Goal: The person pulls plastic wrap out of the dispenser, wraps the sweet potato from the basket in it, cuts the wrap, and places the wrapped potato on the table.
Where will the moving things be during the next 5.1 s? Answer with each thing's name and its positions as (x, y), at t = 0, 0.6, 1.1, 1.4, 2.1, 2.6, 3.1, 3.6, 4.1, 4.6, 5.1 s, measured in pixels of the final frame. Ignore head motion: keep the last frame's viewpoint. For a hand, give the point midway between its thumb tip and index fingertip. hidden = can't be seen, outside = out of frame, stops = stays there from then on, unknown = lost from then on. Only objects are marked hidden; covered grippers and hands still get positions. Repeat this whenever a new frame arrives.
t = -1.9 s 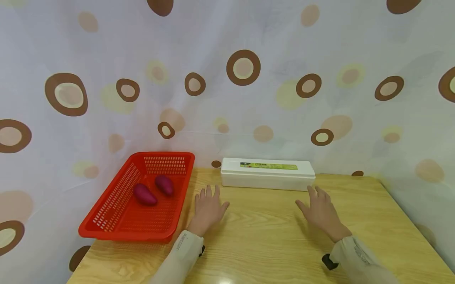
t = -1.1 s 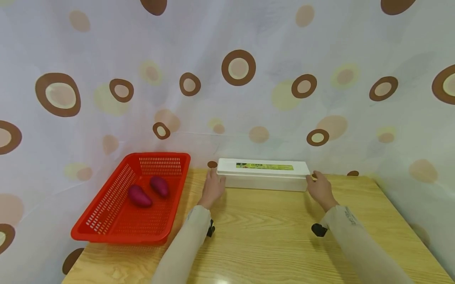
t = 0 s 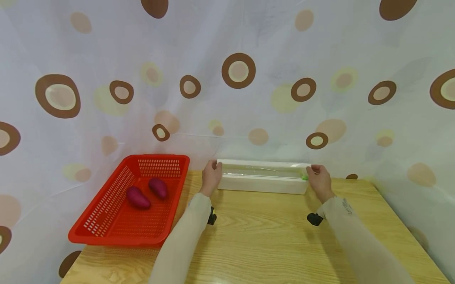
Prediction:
left hand: (225, 161) (224, 158) (225, 157) (226, 158) (236, 163) (239, 165) (240, 168) (239, 166) (236, 170) (240, 162) (238, 156)
right hand: (312, 165) (312, 162) (308, 160) (306, 161) (291, 167) (290, 170) (291, 170) (292, 172) (294, 170) (294, 165) (296, 160)

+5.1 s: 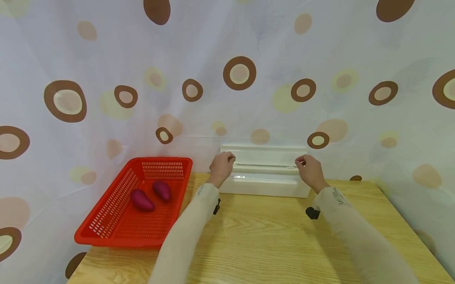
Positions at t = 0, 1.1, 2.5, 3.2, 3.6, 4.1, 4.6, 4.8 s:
clear plastic wrap sheet: (264, 167) (263, 161) (262, 151) (262, 148) (263, 147) (260, 156) (259, 179) (260, 191)
left hand: (240, 158) (237, 145) (234, 125) (232, 119) (231, 117) (230, 130) (222, 170) (221, 191)
right hand: (299, 161) (301, 147) (306, 127) (307, 122) (308, 119) (301, 132) (305, 175) (310, 198)

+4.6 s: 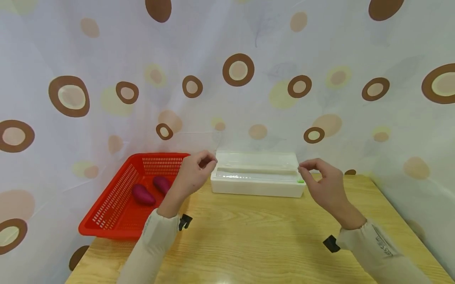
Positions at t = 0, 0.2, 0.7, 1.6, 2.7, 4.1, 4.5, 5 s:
clear plastic wrap sheet: (257, 171) (259, 183) (259, 211) (258, 220) stops
left hand: (222, 163) (221, 183) (222, 227) (228, 251) (225, 233) (179, 178) (178, 184) (176, 188)
right hand: (301, 167) (305, 188) (301, 239) (299, 261) (292, 257) stops

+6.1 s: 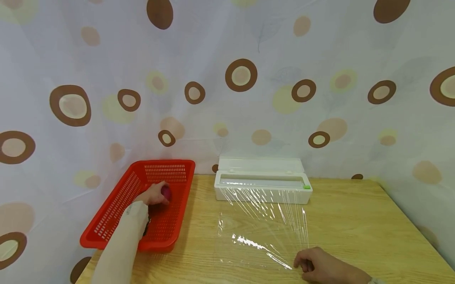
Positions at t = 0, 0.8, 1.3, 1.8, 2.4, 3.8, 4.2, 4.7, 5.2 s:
clear plastic wrap sheet: (263, 227) (264, 227) (264, 227) (267, 227) (264, 224) (262, 219) stops
purple sweet potato: (166, 193) (176, 173) (213, 186) (248, 224) (267, 247) stops
left hand: (177, 192) (188, 169) (222, 184) (257, 221) (270, 241) (269, 243) (269, 240) stops
right hand: (300, 266) (300, 266) (300, 266) (300, 266) (300, 266) (296, 244) (296, 244) (278, 252) (275, 243)

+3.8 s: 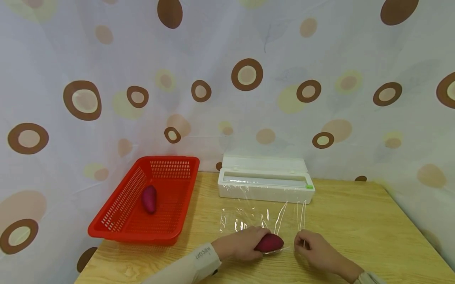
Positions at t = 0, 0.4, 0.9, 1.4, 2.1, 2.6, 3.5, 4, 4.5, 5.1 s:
clear plastic wrap sheet: (264, 217) (265, 216) (264, 216) (265, 215) (264, 213) (264, 211) (265, 207) (264, 206) (265, 204) (265, 202)
purple sweet potato: (269, 243) (268, 242) (268, 244) (266, 242) (265, 237) (266, 236) (263, 232) (264, 228) (265, 224) (267, 219)
left hand: (271, 240) (270, 237) (270, 239) (267, 238) (264, 233) (259, 232) (259, 226) (260, 223) (261, 223) (263, 215)
right hand: (297, 242) (297, 242) (280, 250) (276, 241) (276, 232) (276, 229) (273, 225) (272, 227) (274, 219) (276, 214)

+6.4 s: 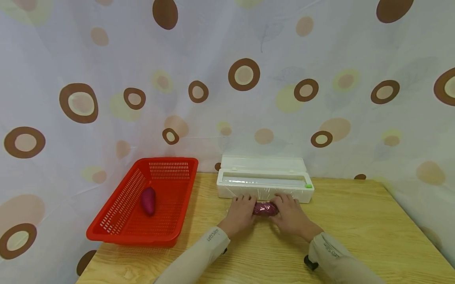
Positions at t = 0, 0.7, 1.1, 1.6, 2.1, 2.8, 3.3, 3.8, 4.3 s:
clear plastic wrap sheet: (264, 196) (265, 193) (264, 193) (264, 194) (265, 195) (269, 197) (273, 196) (273, 199) (280, 202)
left hand: (260, 205) (261, 201) (260, 201) (260, 202) (262, 205) (264, 200) (270, 191) (282, 183) (299, 181)
right hand: (273, 206) (274, 201) (274, 199) (273, 204) (275, 201) (305, 196) stops

